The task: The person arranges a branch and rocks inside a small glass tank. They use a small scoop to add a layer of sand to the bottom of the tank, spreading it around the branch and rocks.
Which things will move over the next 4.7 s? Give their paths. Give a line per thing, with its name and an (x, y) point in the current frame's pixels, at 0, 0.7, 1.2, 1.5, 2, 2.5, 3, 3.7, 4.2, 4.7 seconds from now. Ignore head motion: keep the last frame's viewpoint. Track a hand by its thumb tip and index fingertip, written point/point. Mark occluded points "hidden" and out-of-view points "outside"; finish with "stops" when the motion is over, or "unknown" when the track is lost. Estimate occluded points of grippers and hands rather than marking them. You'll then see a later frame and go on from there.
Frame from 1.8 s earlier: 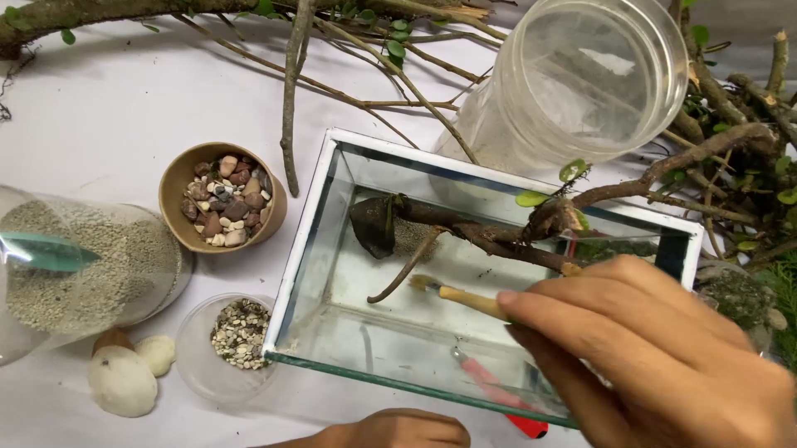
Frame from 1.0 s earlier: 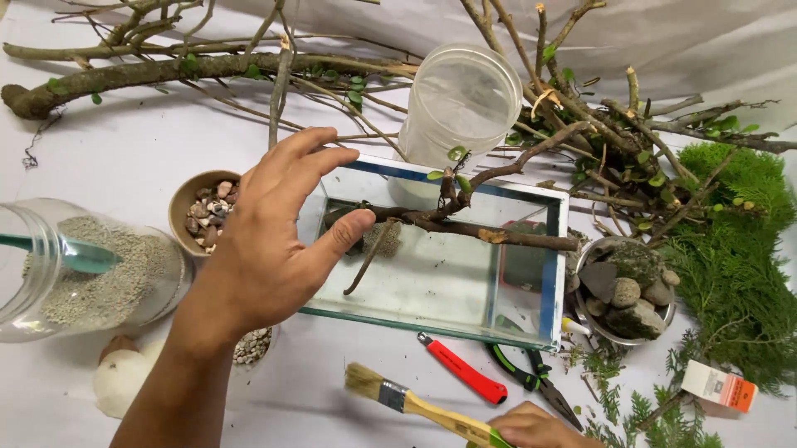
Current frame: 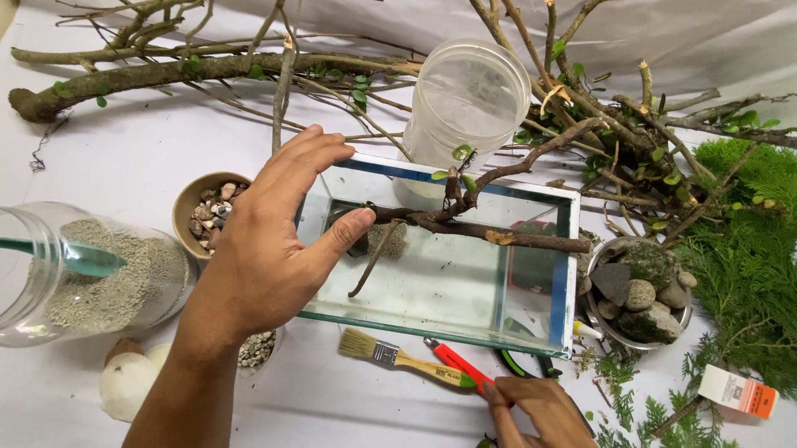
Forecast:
moss-covered pale rock: (585, 255) (585, 255) (585, 255) (585, 255) (585, 255) (585, 255) (595, 255) (699, 288) (698, 300) (692, 305)
right hand: (485, 389)/(488, 385) (586, 360)/(601, 346) (589, 361)/(594, 351) (633, 328)/(647, 321) (632, 305)/(644, 273) (583, 298)/(599, 238) (581, 282)/(586, 229) (710, 316)/(726, 269) (687, 329)/(700, 279) (676, 308)/(707, 266)

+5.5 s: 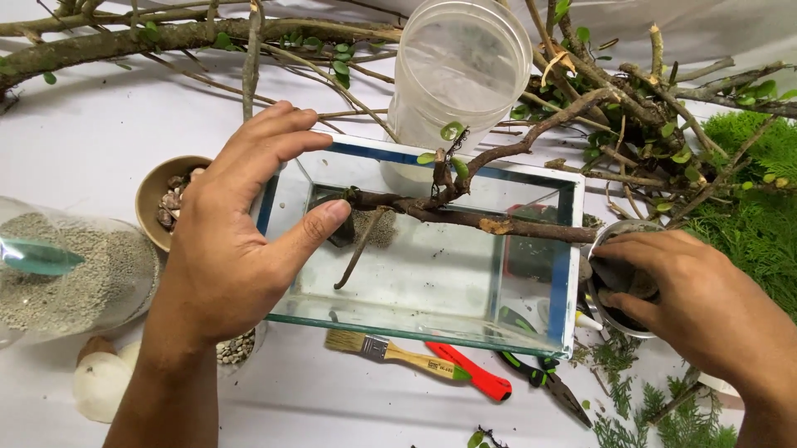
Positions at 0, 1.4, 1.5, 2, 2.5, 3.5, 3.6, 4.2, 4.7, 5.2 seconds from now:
dark gray angular stone: (616, 273) outside outside (391, 427) (330, 249) hidden hidden hidden hidden (324, 277)
left hand: (342, 202)/(330, 140) outside/(450, 391) outside/(434, 396) (391, 447)/(412, 399) (303, 256)/(337, 239) (303, 248)/(317, 252) (304, 248)/(317, 253) (315, 253)/(325, 251) (312, 250)/(327, 241) (307, 241)/(319, 247)
right hand: (607, 302)/(596, 250) outside outside outside/(404, 434) outside/(416, 430) outside/(401, 440) outside/(402, 442) (394, 431)/(390, 443) (384, 410)/(391, 431) (383, 407)/(390, 422)

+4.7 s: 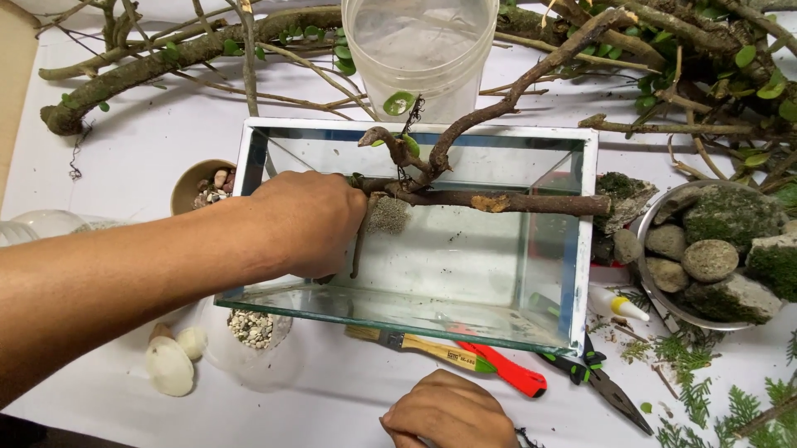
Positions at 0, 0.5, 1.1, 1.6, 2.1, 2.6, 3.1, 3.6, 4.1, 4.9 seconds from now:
dark gray angular stone: hidden (331, 268) (332, 266) (333, 269) (334, 273) (332, 273) (332, 274) hidden hidden (345, 276)
left hand: (318, 241)/(338, 231) (312, 233)/(330, 238) (310, 233)/(327, 241) (312, 235)/(321, 247) (316, 238)/(323, 255) (320, 234)/(326, 251) (316, 234)/(323, 260) stops
right hand: (378, 403)/(386, 425) (380, 400)/(386, 416) (379, 403)/(382, 415) stops

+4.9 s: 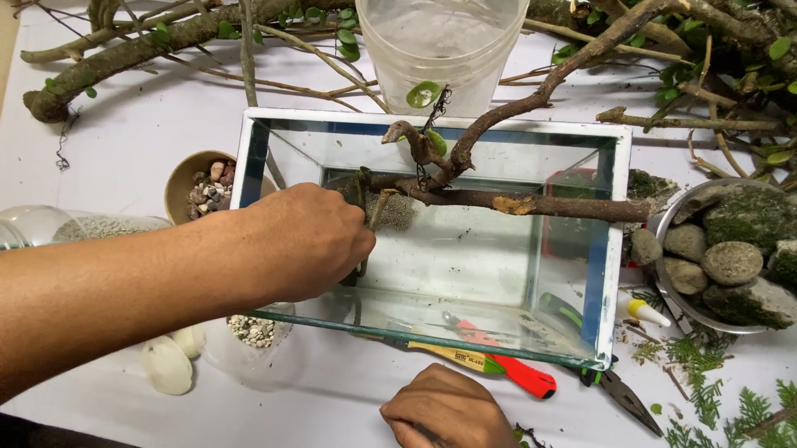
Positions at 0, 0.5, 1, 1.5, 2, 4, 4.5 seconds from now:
left hand: (330, 243)/(323, 261) (324, 238)/(326, 254) (327, 241)/(317, 263) (321, 245)/(319, 264) (312, 236)/(306, 255) (35, 354)/(21, 360) (293, 352)/(222, 293)
right hand: (389, 403)/(387, 420) (385, 404)/(384, 416) (384, 404)/(383, 416) (383, 404)/(383, 412) (383, 406)/(383, 414) (372, 413)/(377, 415) (366, 411)/(373, 412)

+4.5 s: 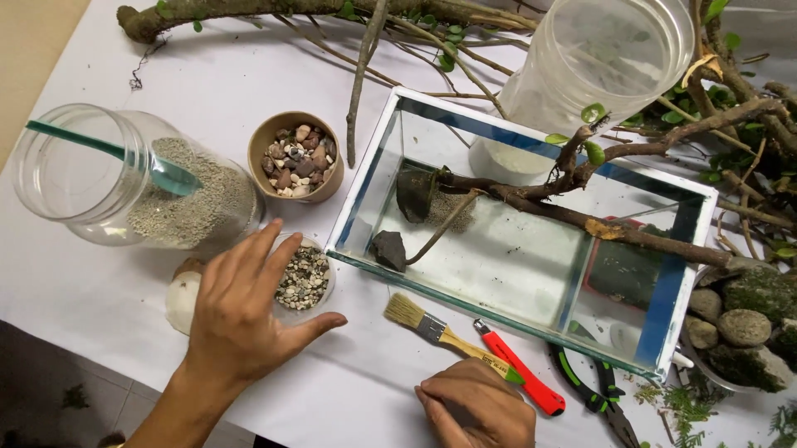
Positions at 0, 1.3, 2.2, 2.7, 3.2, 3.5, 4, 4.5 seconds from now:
clear plastic jar of sand: (143, 184) (163, 187) hidden hidden outside outside (511, 441) (526, 429)
teal plastic scoop: (143, 164) (143, 164) (143, 164) (143, 164) (143, 164) (143, 164) (309, 312) (455, 442)
left hand: (341, 316)/(293, 244) (106, 177)/(76, 255) unknown
right hand: (414, 382)/(421, 384) (427, 379)/(434, 382) (426, 381)/(433, 380) (447, 433)/(456, 431) outside outside outside/(472, 412) outside

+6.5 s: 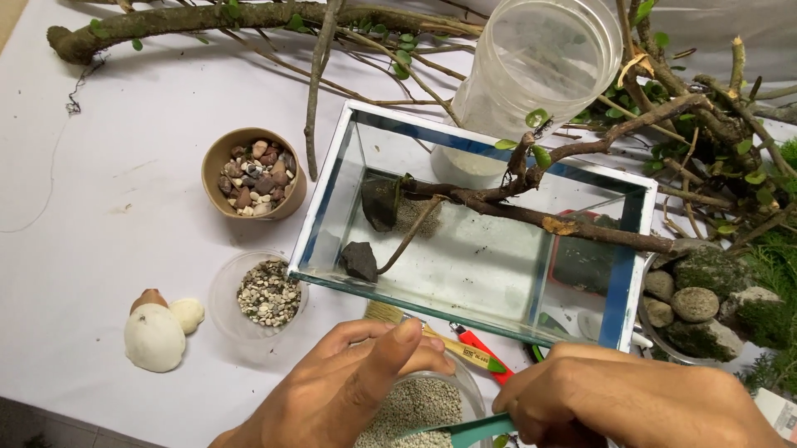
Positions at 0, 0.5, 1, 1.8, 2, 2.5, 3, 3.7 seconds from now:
clear plastic jar of sand: (417, 404) (383, 413) (371, 412) (374, 395) (376, 389) (381, 383) (379, 376) (378, 352)
teal plastic scoop: hidden hidden hidden (387, 206) (384, 197) (375, 178) (357, 167) (329, 168)
left hand: outside/(406, 319) outside/(341, 315) outside/(300, 324) outside/(315, 337) outside/(325, 341) (394, 436)/(357, 342) (394, 431)/(352, 344) (398, 415)/(358, 333)

